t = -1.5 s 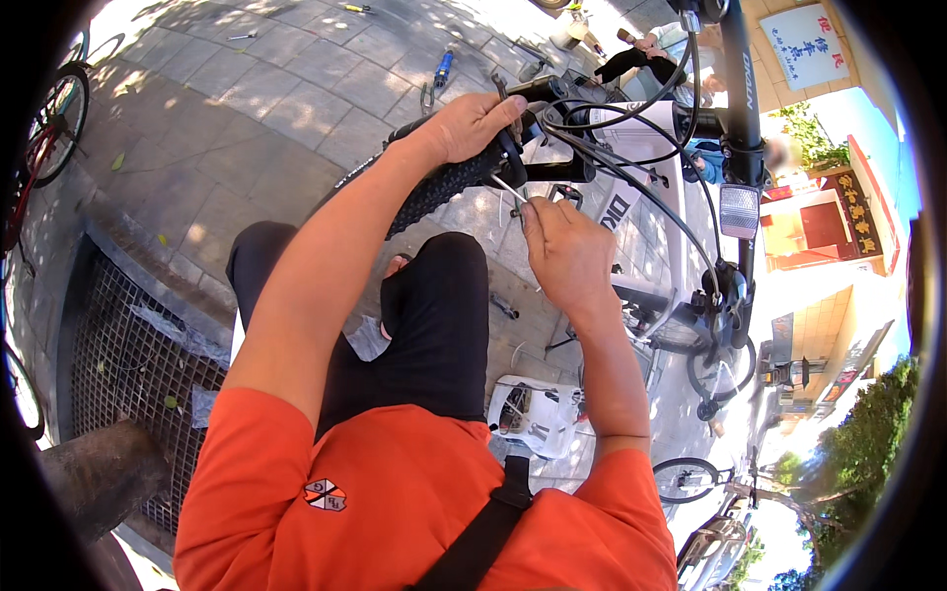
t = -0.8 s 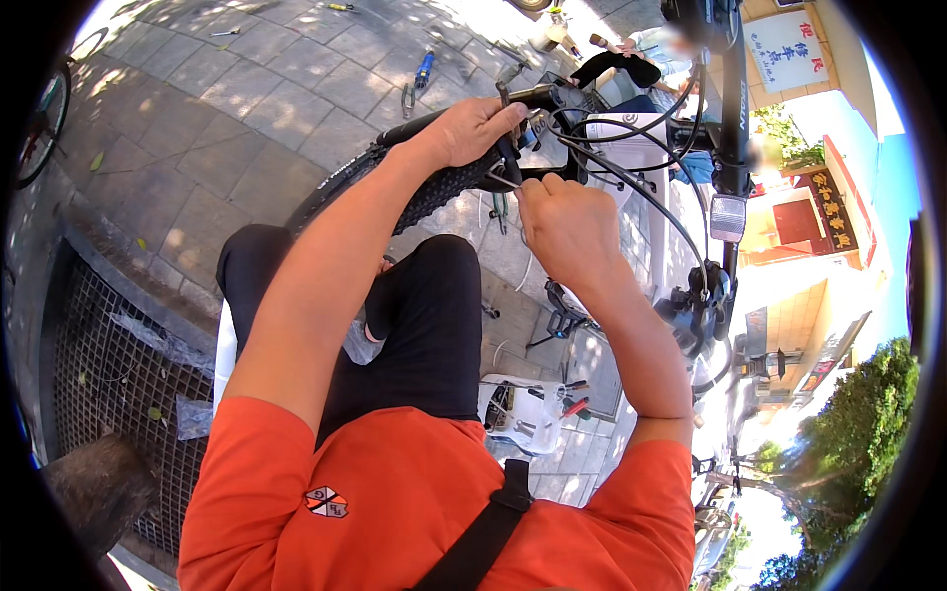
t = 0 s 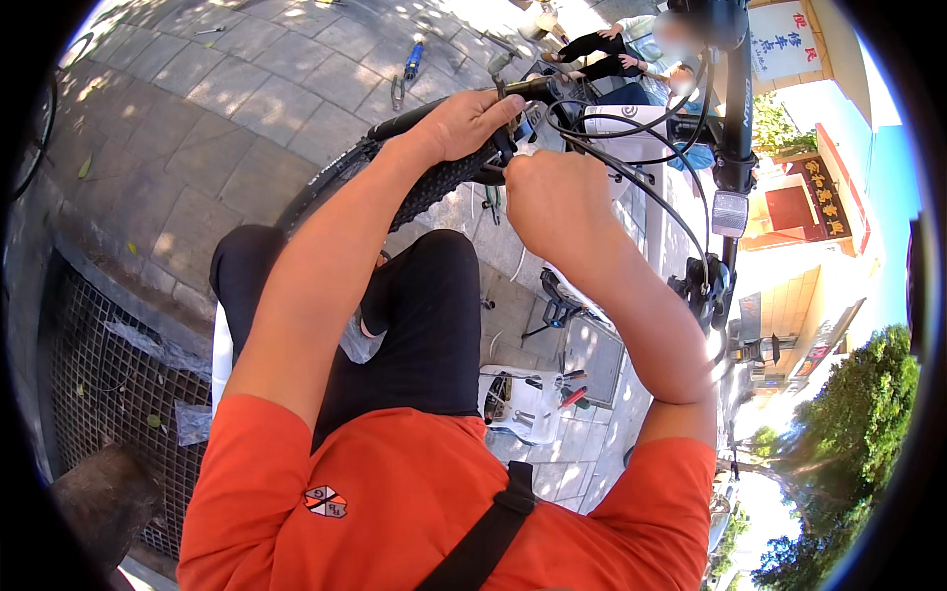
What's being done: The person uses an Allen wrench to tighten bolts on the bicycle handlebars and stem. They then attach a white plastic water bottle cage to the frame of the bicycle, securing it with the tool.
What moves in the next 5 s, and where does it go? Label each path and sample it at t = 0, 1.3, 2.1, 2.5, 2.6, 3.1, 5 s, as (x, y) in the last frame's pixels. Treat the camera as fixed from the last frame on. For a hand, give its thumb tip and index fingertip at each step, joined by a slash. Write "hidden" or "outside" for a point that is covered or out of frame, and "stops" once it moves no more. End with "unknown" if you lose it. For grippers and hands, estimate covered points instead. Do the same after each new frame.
silver L-shaped Allen wrench: hidden (496, 177) (485, 186) (479, 190) (478, 191) (468, 192) (501, 177)
dark open-ended spanner: (500, 89) (489, 92) (482, 94) (481, 93) (481, 93) (477, 96) (504, 92)
left hand: (524, 105)/(506, 126) (516, 101)/(500, 124) (506, 100)/(495, 132) (503, 98)/(499, 137) (502, 98)/(498, 136) (500, 98)/(495, 137) (526, 103)/(508, 128)
right hand: (535, 197)/(530, 198) (519, 201)/(528, 215) (502, 212)/(505, 216) (492, 210)/(495, 213) (488, 210)/(492, 213) (481, 208)/(478, 214) (525, 195)/(544, 217)

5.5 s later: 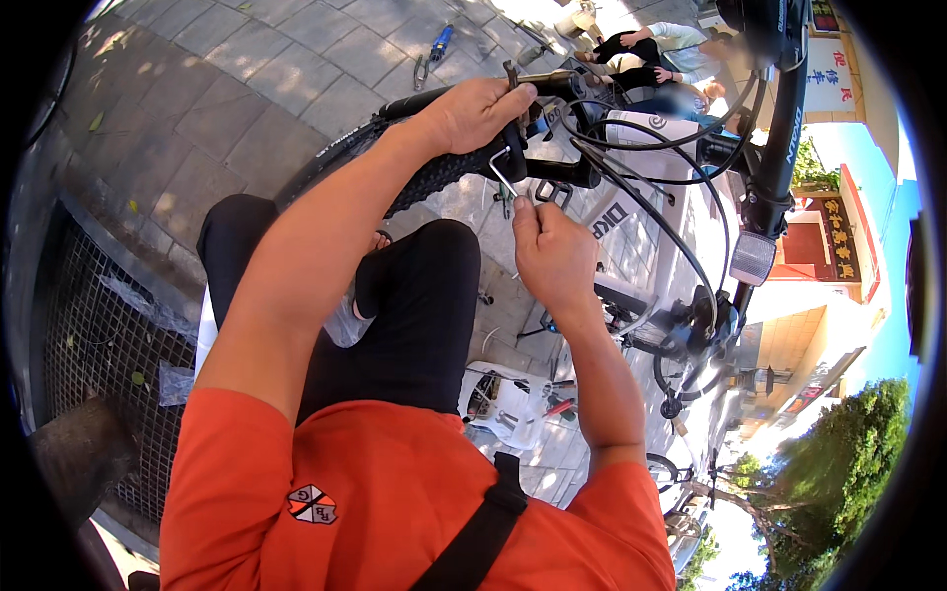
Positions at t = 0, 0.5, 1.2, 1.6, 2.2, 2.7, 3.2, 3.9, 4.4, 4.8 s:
silver L-shaped Allen wrench: (502, 174) (501, 177) (483, 194) (475, 202) (496, 165) (470, 178) (468, 215) (498, 240) (533, 374) (492, 392)
dark open-ended spanner: (513, 80) (510, 80) (493, 82) (498, 80) (425, 81) (381, 151) (437, 174) (472, 242) (510, 385) (471, 414)
white DKALN mountain bicycle: (611, 219) (611, 219) (611, 219) (611, 219) (611, 219) (611, 219) (611, 219) (611, 219) (586, 212) (587, 236)
left hand: (536, 93)/(518, 122) (534, 93)/(516, 120) (519, 88)/(506, 121) (522, 93)/(503, 124) (449, 57)/(448, 93) (420, 177)/(399, 142) (444, 192)/(417, 162) (451, 266)/(446, 253) (448, 169)/(430, 105) (434, 139)/(419, 87)
right hand: (523, 205)/(535, 232) (521, 207)/(534, 235) (502, 213)/(512, 234) (486, 232)/(488, 231) (461, 168)/(458, 167) (457, 186)/(448, 198) (460, 218)/(456, 229) (485, 255)/(467, 255) (526, 378)/(510, 381) (487, 394)/(478, 400)

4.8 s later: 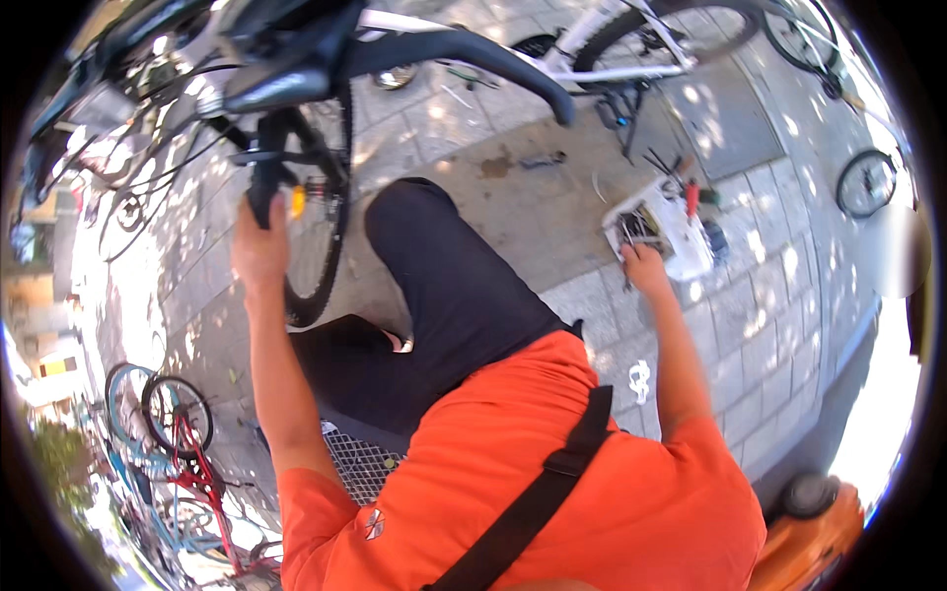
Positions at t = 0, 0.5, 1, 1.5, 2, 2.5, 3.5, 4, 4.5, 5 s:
white DKALN mountain bicycle: (466, 52) (430, 51) (426, 48) (421, 53) (426, 49) (420, 45) (426, 54) (422, 49) (419, 48) (401, 63)
left hand: (279, 198)/(245, 194) (233, 201)/(213, 178) (222, 157)/(215, 127) (267, 103)/(260, 114) (273, 101)/(265, 107) (251, 91)/(251, 105) (264, 95)/(262, 102) (265, 99)/(250, 118) (256, 97)/(248, 110) (218, 114)/(224, 126)
right hand: (622, 247)/(624, 257) (556, 279)/(569, 268) (291, 121)/(297, 83) (281, 125)/(293, 87) (286, 134)/(303, 91) (369, 81)/(381, 76) (338, 139)/(358, 106) (339, 128)/(353, 81) (427, 101)/(439, 90) (243, 123)/(255, 120)

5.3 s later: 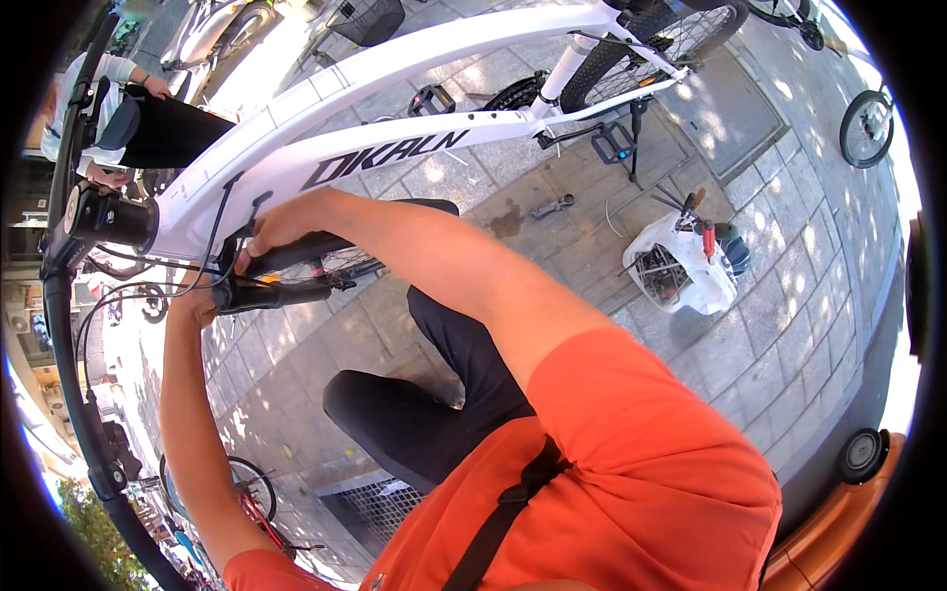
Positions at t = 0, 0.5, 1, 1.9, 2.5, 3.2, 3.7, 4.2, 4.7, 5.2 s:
white DKALN mountain bicycle: (385, 155) (390, 146) (415, 115) (419, 116) (398, 134) (388, 136) stops
left hand: (235, 251)/(236, 248) (243, 264)/(240, 262) (246, 249)/(244, 241) outside/(132, 543) (91, 505)/(77, 433) unknown
right hand: (252, 256)/(267, 251) (258, 260)/(271, 247) (382, 181)/(400, 189) (379, 244)/(375, 206) (571, 306)/(575, 302) (617, 346)/(618, 346) (633, 331)/(631, 335) (639, 287)/(645, 285) (644, 290)/(643, 291) (645, 307)/(643, 305)

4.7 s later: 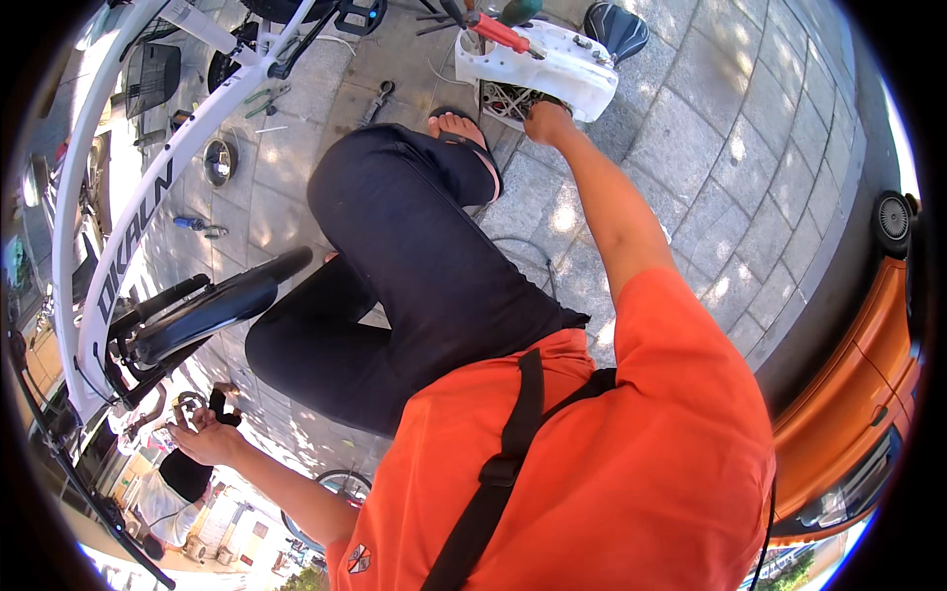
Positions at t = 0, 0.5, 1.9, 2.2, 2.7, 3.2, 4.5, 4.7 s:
thin long Allen key: hidden (519, 135) (261, 101) (251, 101) hidden hidden (213, 128) (221, 129)
left hand: (175, 423)/(173, 418) (181, 424)/(180, 414) (183, 183)/(176, 185) (177, 189)/(168, 185) (172, 193)/(168, 183) (174, 189)/(174, 182) stops
right hand: (530, 123)/(534, 122) (525, 147)/(527, 143) (205, 95)/(225, 100) (206, 97)/(224, 103) (211, 96)/(218, 85) (184, 115)/(204, 111) (180, 116)/(186, 134) (180, 122)/(196, 134)

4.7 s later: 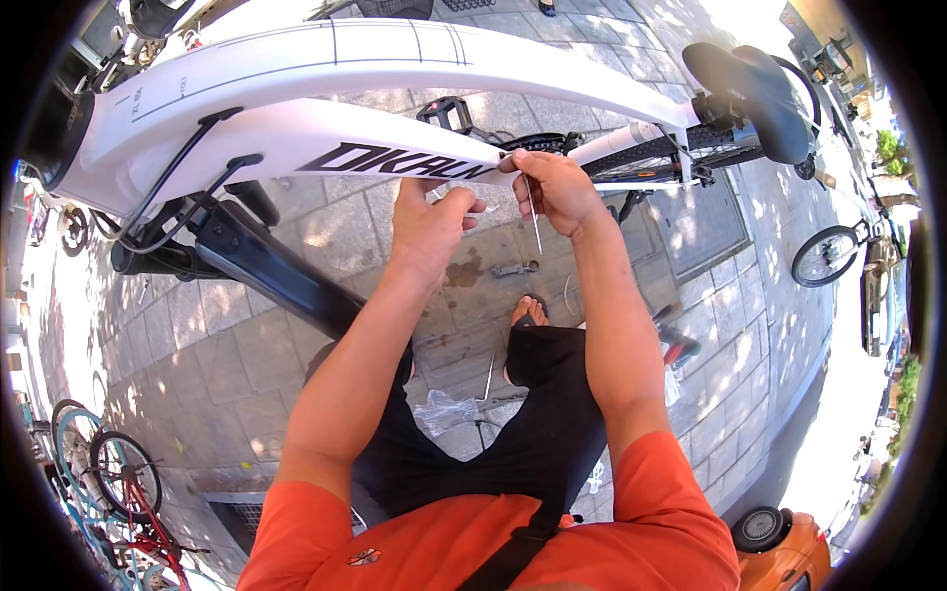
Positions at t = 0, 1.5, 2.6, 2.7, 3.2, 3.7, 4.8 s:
thin long Allen key: (533, 211) (500, 255) (571, 157) (570, 156) (573, 150) (573, 154) (577, 145)
left hand: (469, 191)/(451, 169) (498, 405)/(498, 398) (555, 169)/(567, 175) (542, 158)/(558, 164) (544, 151)/(557, 156) (541, 155)/(551, 156) (534, 152)/(544, 155)
right hand: (519, 152)/(505, 173) (501, 269)/(497, 255) (603, 144)/(584, 155) (599, 148)/(580, 152) (598, 138)/(581, 144) (574, 136)/(565, 156) (549, 140)/(547, 154)

